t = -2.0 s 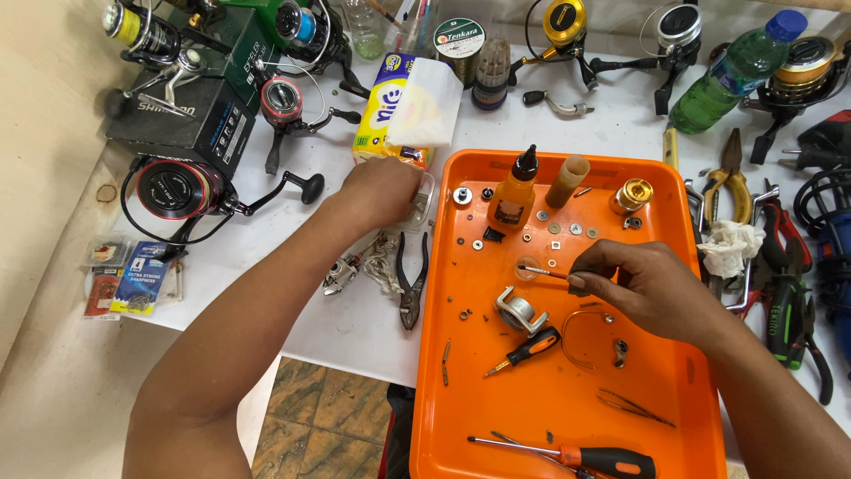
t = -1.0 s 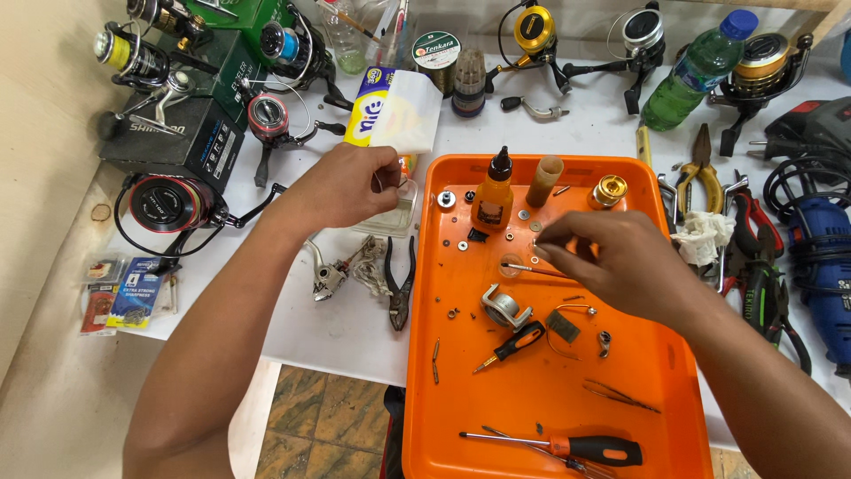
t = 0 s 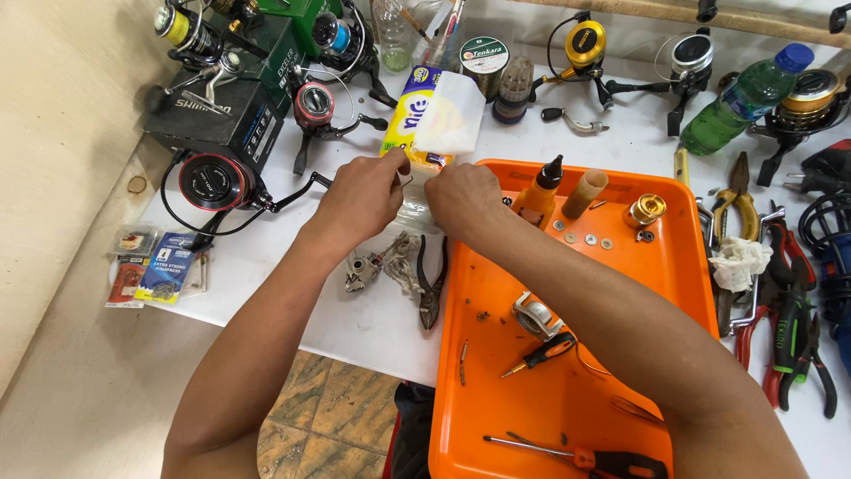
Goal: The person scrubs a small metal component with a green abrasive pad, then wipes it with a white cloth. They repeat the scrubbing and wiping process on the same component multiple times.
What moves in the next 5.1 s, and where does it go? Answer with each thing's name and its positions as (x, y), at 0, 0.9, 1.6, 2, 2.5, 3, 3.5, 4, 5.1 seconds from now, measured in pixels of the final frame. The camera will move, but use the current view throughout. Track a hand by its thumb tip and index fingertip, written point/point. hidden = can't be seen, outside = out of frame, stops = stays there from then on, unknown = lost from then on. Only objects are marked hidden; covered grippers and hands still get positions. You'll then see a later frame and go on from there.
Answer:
thin bent metal wire spring: hidden (404, 188) (409, 189) (414, 190) (440, 214) hidden hidden hidden hidden
dirty gray rag: (403, 262) (403, 262) (393, 261) (429, 190) (450, 210) (464, 203) (472, 198) (464, 220) (445, 235)
left hand: (395, 186)/(404, 174) (391, 195)/(399, 174) (412, 192)/(420, 166) (401, 194)/(396, 141) (435, 219)/(433, 160) (446, 214)/(442, 158) (457, 200)/(456, 154) (467, 192)/(467, 188) (427, 173)/(425, 180)
right hand: (448, 201)/(450, 203) (428, 221)/(431, 215) (410, 274)/(409, 266) (434, 195)/(434, 188) (452, 216)/(454, 202) (468, 208)/(467, 202) (472, 201)/(473, 193) (473, 217)/(472, 206) (453, 235)/(450, 229)

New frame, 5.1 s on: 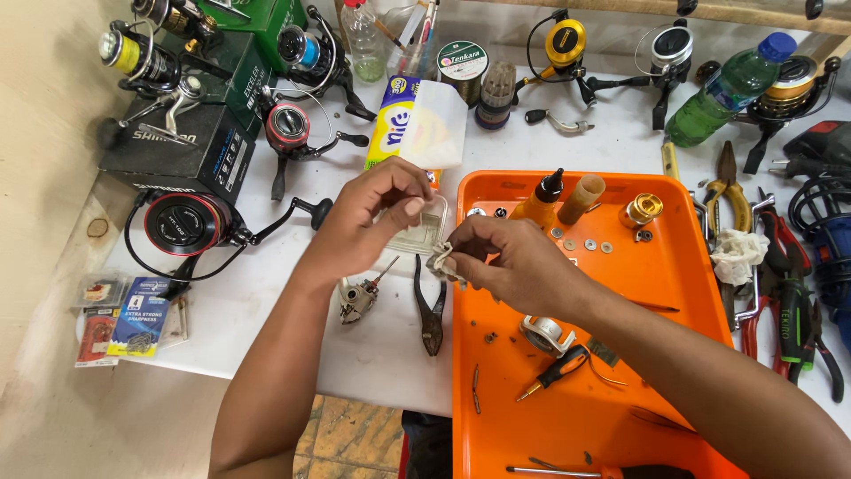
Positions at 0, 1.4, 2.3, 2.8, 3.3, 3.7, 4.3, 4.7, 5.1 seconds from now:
crumpled white cloth: (738, 255) (658, 235) (611, 275) (624, 278) (619, 276) (619, 271) (616, 283) (621, 284) (625, 278)
dirty gray rag: (443, 262) (431, 284) stops
left hand: (419, 199)/(417, 207) (632, 241)/(631, 238) (648, 269)/(651, 245) (634, 252)/(630, 257) (626, 253)/(628, 253) (613, 258)/(629, 240) (629, 260)/(636, 252) (635, 257)/(637, 252) (632, 258)/(637, 245)
right hand: (451, 261)/(447, 253) (682, 238)/(691, 205) (629, 264)/(629, 255) (639, 263)/(633, 249) (632, 264)/(629, 250) (632, 260)/(633, 246) (626, 267)/(624, 253) (632, 261)/(626, 252) (638, 252)/(631, 234)

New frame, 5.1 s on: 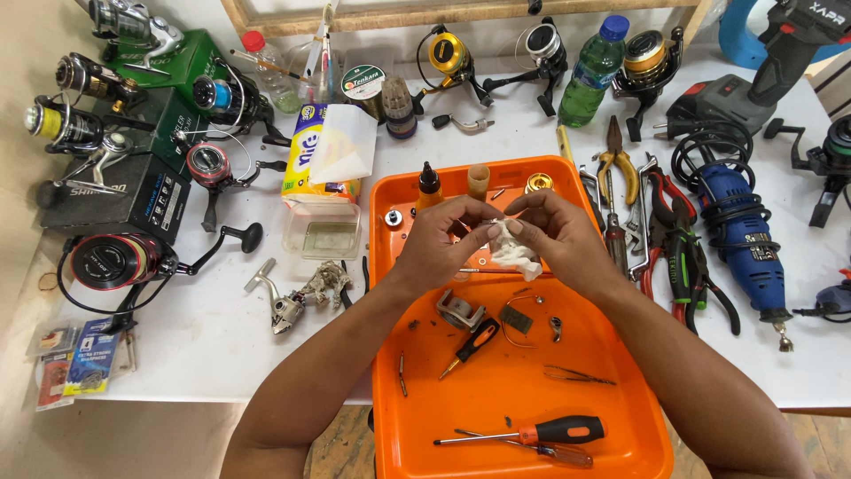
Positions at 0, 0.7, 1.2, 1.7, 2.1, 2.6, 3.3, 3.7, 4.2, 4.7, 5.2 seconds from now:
crumpled white cloth: (513, 249) (511, 253) (511, 253) (511, 240) (509, 242) (510, 252) (505, 257) (493, 245) (505, 232) (507, 233) (505, 219)
left hand: (499, 228)/(501, 215) (504, 236)/(503, 231) (497, 228)/(496, 228) (501, 236)/(502, 208) (486, 215)/(492, 207) (491, 217)/(494, 207) (495, 229)/(490, 213) (480, 214)/(466, 199) (485, 217)/(472, 199) (488, 221)/(480, 203) (482, 214)/(473, 195)
right hand: (514, 223)/(509, 209) (520, 241)/(504, 229) (516, 242)/(501, 232) (515, 223)/(507, 227) (513, 224)/(502, 227) (516, 230)/(504, 237) (508, 238)/(502, 246) (517, 225)/(510, 219) (509, 237)/(512, 220) (514, 228)/(511, 220) (518, 228)/(529, 219)

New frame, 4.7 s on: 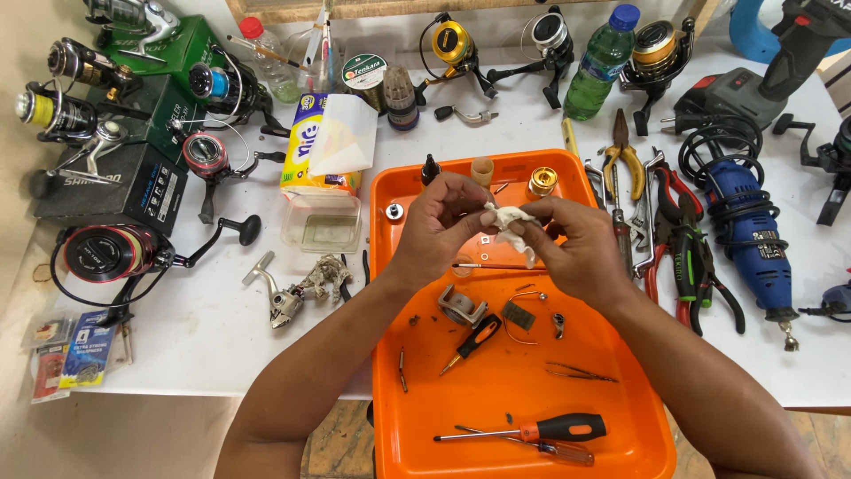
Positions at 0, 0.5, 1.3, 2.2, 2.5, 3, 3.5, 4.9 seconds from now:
thin bent metal wire spring: hidden hidden hidden hidden hidden hidden (505, 213) (526, 226)
crumpled white cloth: (511, 228) (509, 213) (498, 230) (500, 231) (515, 243) (519, 245) (529, 233) (657, 214)
left hand: (492, 215)/(483, 196) (486, 208)/(476, 187) (491, 211)/(490, 198) (492, 213)/(491, 196) (497, 229)/(500, 201) (505, 222)/(506, 212) (495, 210)/(494, 208) (515, 225)/(508, 228)
right hand: (518, 222)/(515, 214) (522, 222)/(535, 213) (513, 228)/(515, 211) (529, 209)/(523, 215) (522, 216)/(521, 214) (513, 235)/(516, 204) (525, 220)/(526, 190) (577, 260)/(581, 227)

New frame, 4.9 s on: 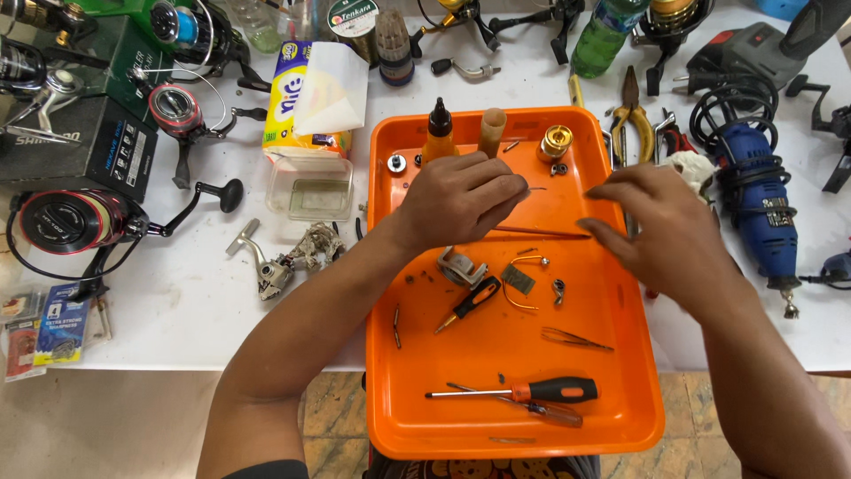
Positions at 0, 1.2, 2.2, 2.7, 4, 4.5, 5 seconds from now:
thin bent metal wire spring: (537, 189) (497, 219) (505, 224) (512, 222) (506, 225) (506, 222) (509, 217)
dark green abrasive pad: (519, 279) (527, 233) (518, 216) (528, 202) (514, 218) (515, 225) (526, 225)
left hand: (525, 188)/(517, 191) (490, 216)/(499, 208) (496, 227)/(494, 230) (494, 228)/(495, 230) (500, 225)/(494, 233) (499, 223)/(495, 231) (493, 219)/(492, 219)
right hand: (585, 226)/(590, 191) (529, 230)/(534, 242) (518, 225)/(527, 213) (532, 212)/(536, 209) (514, 218)/(512, 218) (516, 220)/(511, 221) (541, 209)/(527, 213)

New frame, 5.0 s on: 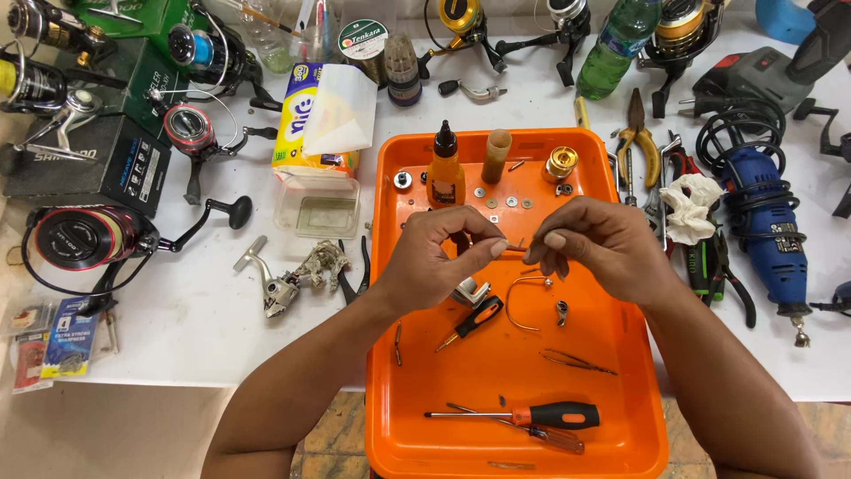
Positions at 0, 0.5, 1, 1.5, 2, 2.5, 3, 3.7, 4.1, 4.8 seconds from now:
thin bent metal wire spring: (517, 243) (520, 248) (515, 243) (517, 250) (517, 243) (515, 248) (523, 247) (516, 244) (514, 236) (515, 263)
dark green abrasive pad: (535, 250) (525, 256) hidden hidden hidden hidden hidden (525, 254) (524, 258) (522, 264)
left hand: (502, 245)/(501, 245) (509, 249)/(508, 251) (502, 244)/(501, 245) (508, 243)/(508, 250) (508, 250)/(507, 250) (507, 262)/(510, 262) (507, 259)/(510, 263) (515, 264)/(510, 242) (498, 247)/(498, 261) (504, 268)/(502, 271)
right hand: (550, 235)/(535, 238) (528, 248)/(521, 247) (537, 235)/(533, 232) (523, 244)/(524, 259) (526, 231)/(534, 256) (527, 244)/(528, 274) (539, 241)/(533, 272) (529, 243)/(523, 263) (539, 239)/(521, 223) (529, 269)/(515, 274)

